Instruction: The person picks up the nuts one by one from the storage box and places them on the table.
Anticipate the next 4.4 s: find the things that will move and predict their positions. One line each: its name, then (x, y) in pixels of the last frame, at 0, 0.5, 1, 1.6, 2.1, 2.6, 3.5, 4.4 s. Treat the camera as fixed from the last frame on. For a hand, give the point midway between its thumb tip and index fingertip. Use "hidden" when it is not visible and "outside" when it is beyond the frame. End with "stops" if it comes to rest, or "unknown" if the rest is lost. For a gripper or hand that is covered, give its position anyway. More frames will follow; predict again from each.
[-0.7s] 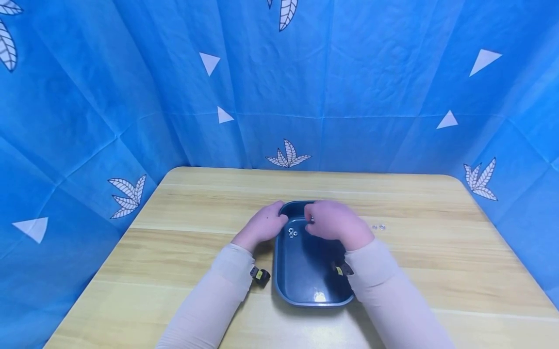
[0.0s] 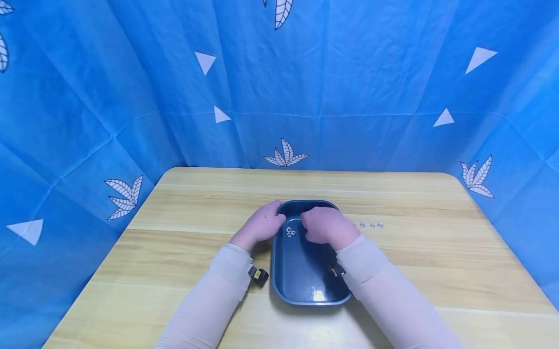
right hand: (305, 232) (307, 229) (308, 230) (309, 234) (310, 236) (308, 233) (310, 228) (318, 227)

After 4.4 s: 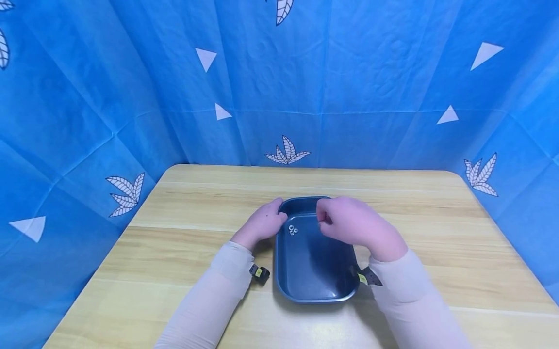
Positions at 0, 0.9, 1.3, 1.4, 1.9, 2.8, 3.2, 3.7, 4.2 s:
right hand: (320, 225) (354, 221) (357, 229) (356, 230) (355, 231) (357, 229) (354, 225) (351, 222) (339, 223)

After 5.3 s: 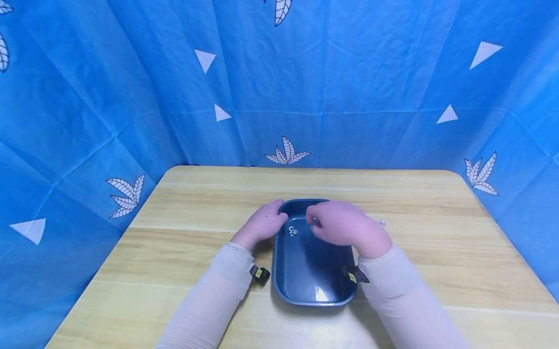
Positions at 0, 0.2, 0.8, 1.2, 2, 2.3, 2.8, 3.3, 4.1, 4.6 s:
right hand: (309, 228) (305, 231) (296, 237) (295, 237) (296, 239) (298, 241) (302, 244) (304, 243) (308, 238) (315, 232)

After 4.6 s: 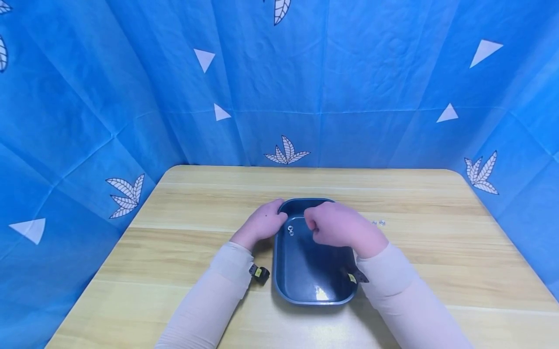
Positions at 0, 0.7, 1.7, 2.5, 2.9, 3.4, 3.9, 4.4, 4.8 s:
right hand: (315, 232) (331, 224) (364, 220) (369, 234) (367, 234) (367, 231) (367, 225) (361, 220) (355, 217)

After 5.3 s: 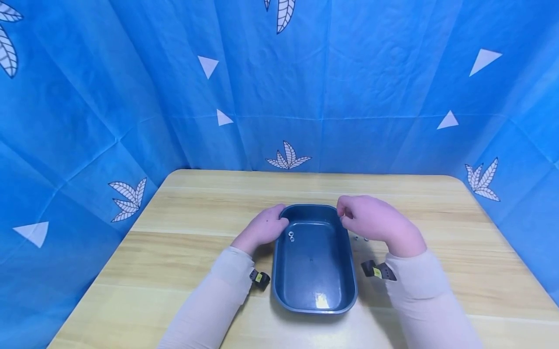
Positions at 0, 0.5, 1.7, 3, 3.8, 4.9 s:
right hand: (341, 218) (321, 220) (292, 236) (296, 239) (299, 242) (301, 239)

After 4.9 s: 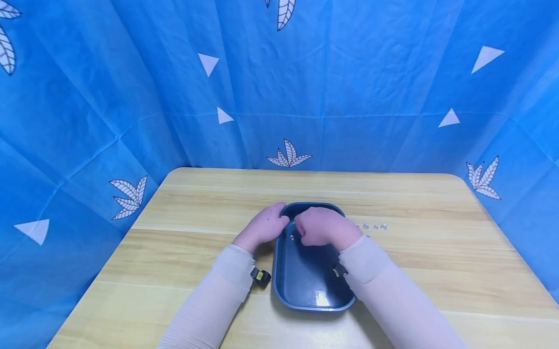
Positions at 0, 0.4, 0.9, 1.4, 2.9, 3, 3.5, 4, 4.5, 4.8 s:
right hand: (302, 237) (304, 234) (314, 230) (327, 228) (379, 230) (379, 231) (378, 236) (377, 235) (375, 232) (375, 229)

